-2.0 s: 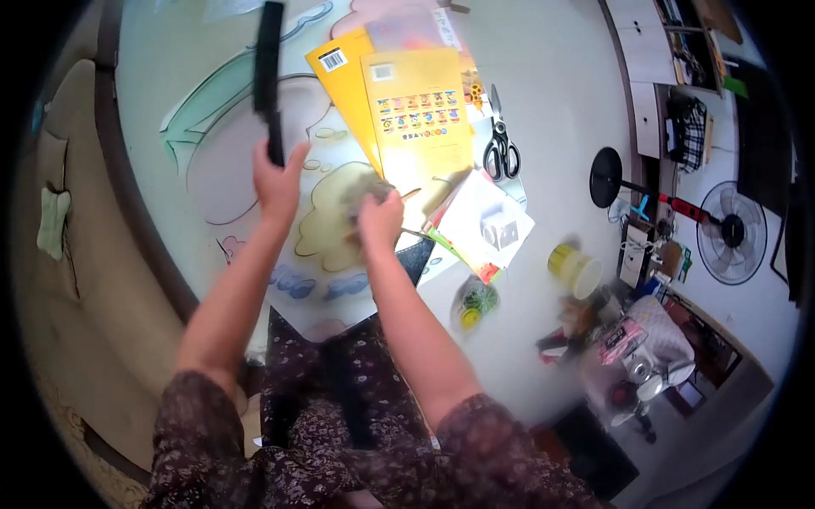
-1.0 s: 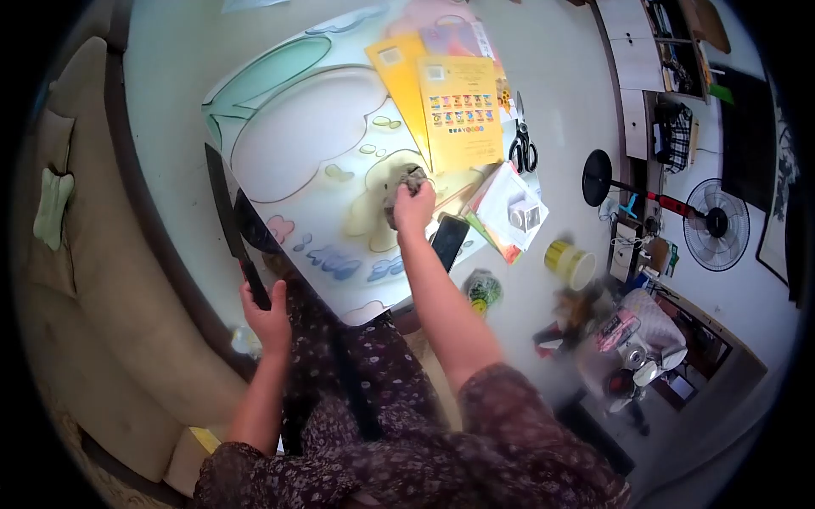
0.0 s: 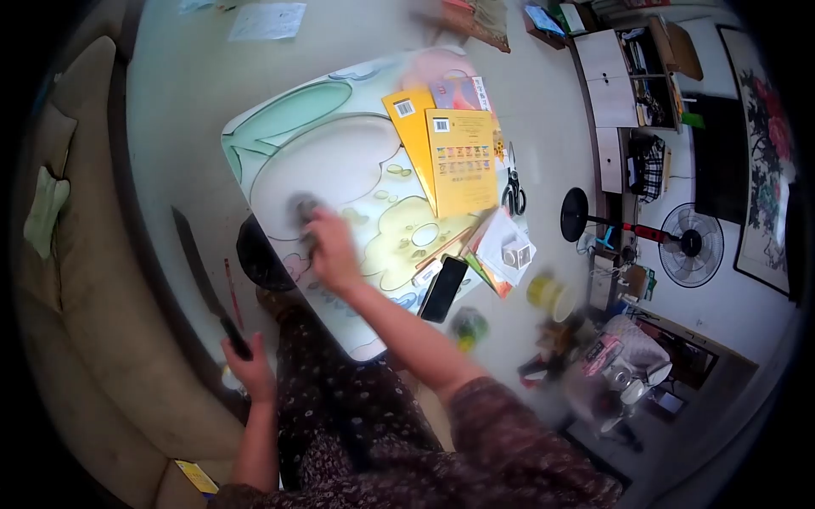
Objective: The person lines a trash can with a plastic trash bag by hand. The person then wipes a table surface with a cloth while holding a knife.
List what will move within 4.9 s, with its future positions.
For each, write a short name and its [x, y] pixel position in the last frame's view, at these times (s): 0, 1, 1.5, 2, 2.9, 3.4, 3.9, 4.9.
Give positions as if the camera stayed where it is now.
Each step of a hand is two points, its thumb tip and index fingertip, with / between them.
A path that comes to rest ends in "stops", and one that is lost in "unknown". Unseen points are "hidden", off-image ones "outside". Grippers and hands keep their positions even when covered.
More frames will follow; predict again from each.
black kitchen knife: [206, 285] [224, 279] [229, 277] [231, 276] [234, 278] [236, 275] [232, 284] [210, 306]
gray wiping cloth: [304, 216] [345, 144] [386, 161] [358, 160] [372, 128] [358, 139] [328, 124] [298, 114]
left hand: [255, 334]/[245, 341] [269, 330]/[258, 337] [274, 328]/[262, 335] [276, 327]/[265, 333] [280, 330]/[266, 329] [282, 327]/[269, 329] [280, 331]/[269, 337] [256, 347]/[247, 354]
right hand: [320, 243]/[311, 229] [351, 161]/[350, 141] [387, 163]/[402, 151] [362, 173]/[368, 147] [377, 133]/[385, 116] [365, 151]/[366, 123] [331, 133]/[327, 115] [305, 130]/[313, 100]

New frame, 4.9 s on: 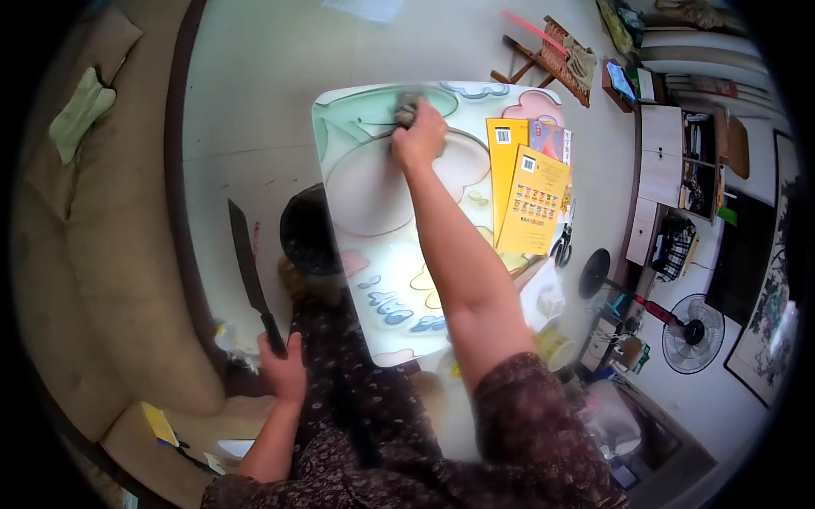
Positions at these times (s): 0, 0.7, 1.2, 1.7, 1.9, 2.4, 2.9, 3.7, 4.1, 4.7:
black kitchen knife: [252, 279] [252, 288] [235, 282] [240, 288] [270, 291] [292, 287] [303, 294] [301, 294] [307, 301] [322, 309]
gray wiping cloth: [406, 111] [324, 251] [404, 245] [375, 315] [417, 352] [378, 236] [411, 338] [460, 294] [444, 317] [453, 332]
black smartphone: [480, 325] [480, 325] [480, 325] [480, 325] [480, 325] [480, 325] [480, 325] [480, 325] [480, 325] [483, 307]
wooden pencil: [496, 277] [496, 277] [496, 277] [496, 277] [496, 277] [496, 277] [496, 277] [507, 267] [512, 279] [512, 279]
small white stationery case: [472, 301] [472, 301] [472, 301] [472, 301] [472, 301] [472, 301] [472, 301] [492, 270] [493, 255] [493, 255]
left hand: [294, 335]/[280, 339] [297, 347]/[282, 345] [273, 343]/[258, 345] [271, 348]/[257, 347] [295, 352]/[279, 351] [315, 348]/[299, 346] [325, 356]/[310, 352] [323, 360]/[308, 348] [328, 363]/[312, 352] [339, 369]/[324, 360]
right hand: [409, 129]/[425, 102] [339, 260]/[322, 243] [401, 261]/[418, 238] [375, 331]/[391, 314] [413, 353]/[432, 344] [366, 264]/[390, 237] [393, 346]/[418, 332] [465, 293]/[490, 275] [452, 318]/[479, 302] [467, 330]/[464, 320]

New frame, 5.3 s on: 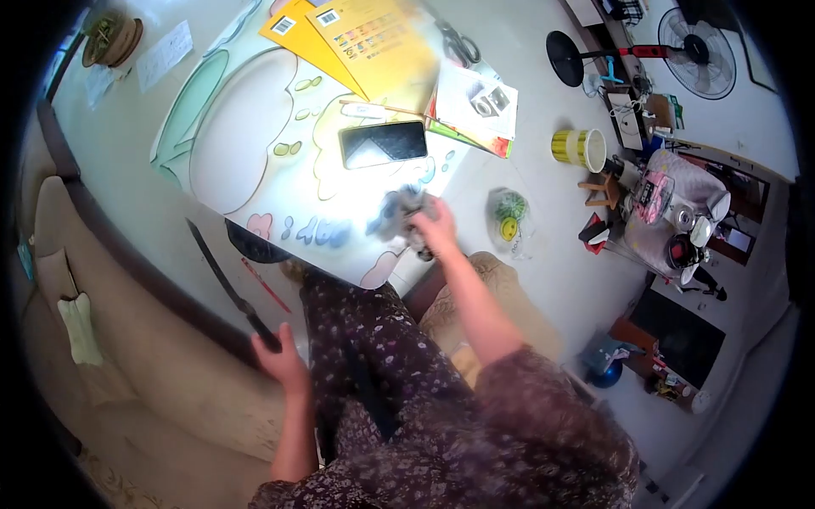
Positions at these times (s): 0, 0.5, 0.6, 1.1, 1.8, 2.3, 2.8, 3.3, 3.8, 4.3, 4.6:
black kitchen knife: [228, 288] [234, 288] [234, 288] [220, 298] [209, 306] [206, 312] [209, 307] [201, 312] [199, 336] [187, 367] [193, 372]
gray wiping cloth: [409, 216] [443, 162] [425, 184] [280, 233] [300, 250] [318, 252] [313, 262] [229, 227] [250, 185] [202, 259] [239, 182]
left hand: [282, 324]/[270, 324] [286, 323]/[278, 328] [287, 322]/[279, 328] [273, 328]/[266, 336] [263, 334]/[257, 341] [257, 340]/[252, 348] [258, 336]/[255, 341] [251, 338]/[246, 345] [240, 355]/[239, 361] [219, 375]/[223, 381] [223, 378]/[228, 382]
right hand: [412, 213]/[419, 196] [435, 182]/[447, 155] [423, 208]/[431, 175] [291, 260]/[281, 231] [302, 268]/[303, 234] [319, 274]/[323, 238] [326, 247]/[316, 257] [246, 247]/[233, 208] [255, 207]/[244, 169] [221, 261]/[189, 244] [243, 201]/[240, 171]

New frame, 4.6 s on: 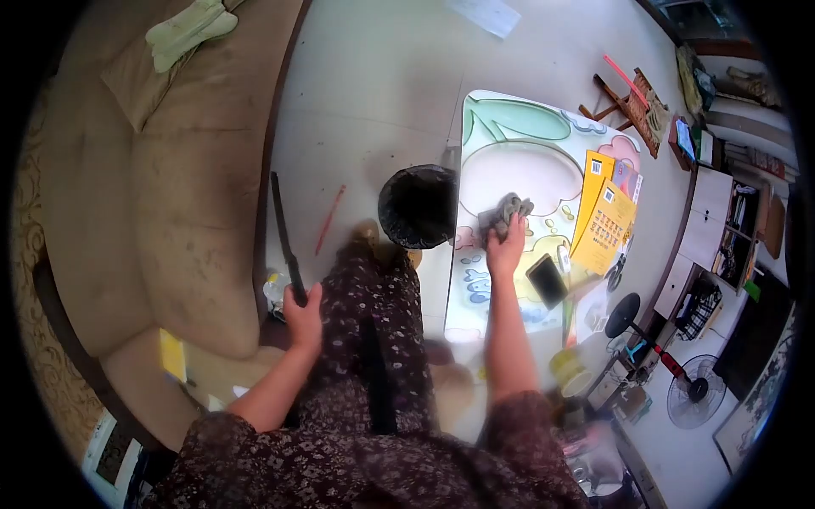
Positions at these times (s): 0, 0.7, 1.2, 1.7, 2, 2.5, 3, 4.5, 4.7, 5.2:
black kitchen knife: [285, 239] [313, 257] [411, 242] [315, 266] [272, 296] [268, 293] [286, 277] [409, 313] [453, 349] [562, 349]
gray wiping cloth: [507, 215] [444, 263] [477, 306] [485, 312] [497, 282] [492, 282] [497, 290] stops
left hand: [316, 284]/[308, 287] [347, 307]/[334, 301] [397, 313]/[383, 300] [317, 325]/[304, 313] [284, 342]/[268, 333] [287, 338]/[269, 331] [300, 327]/[277, 315] [384, 360]/[369, 344] [423, 386]/[410, 371] [520, 379]/[513, 367]
right hand: [496, 226]/[515, 212] [455, 283]/[457, 259] [471, 328]/[484, 306] [481, 329]/[495, 310] [501, 304]/[511, 283] [490, 302]/[500, 283] [493, 326]/[508, 313] [428, 437]/[430, 431] [441, 438]/[439, 435] [447, 445]/[444, 441]

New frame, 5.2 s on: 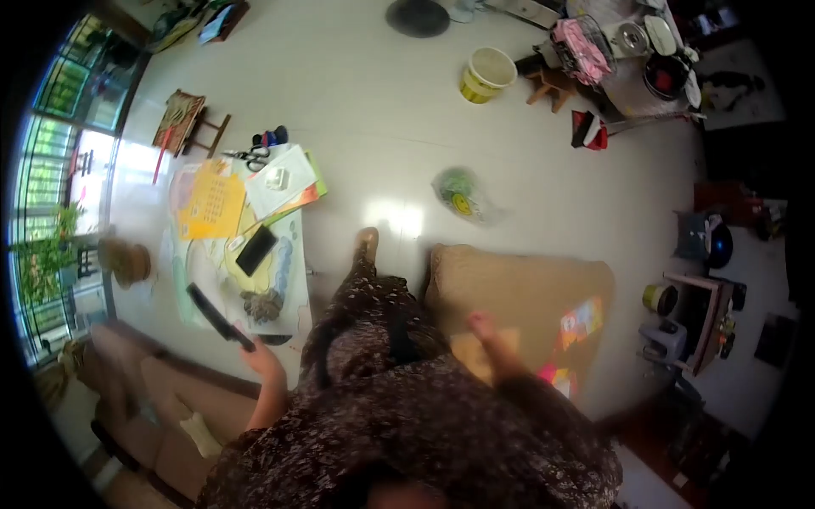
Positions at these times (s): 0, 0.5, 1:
black kitchen knife: [216, 317] [230, 180] [328, 74]
left hand: [252, 334]/[247, 338] [257, 215]/[246, 218] [348, 108]/[331, 109]
right hand: [466, 316]/[466, 315] [465, 305]/[463, 308] [503, 249]/[501, 250]

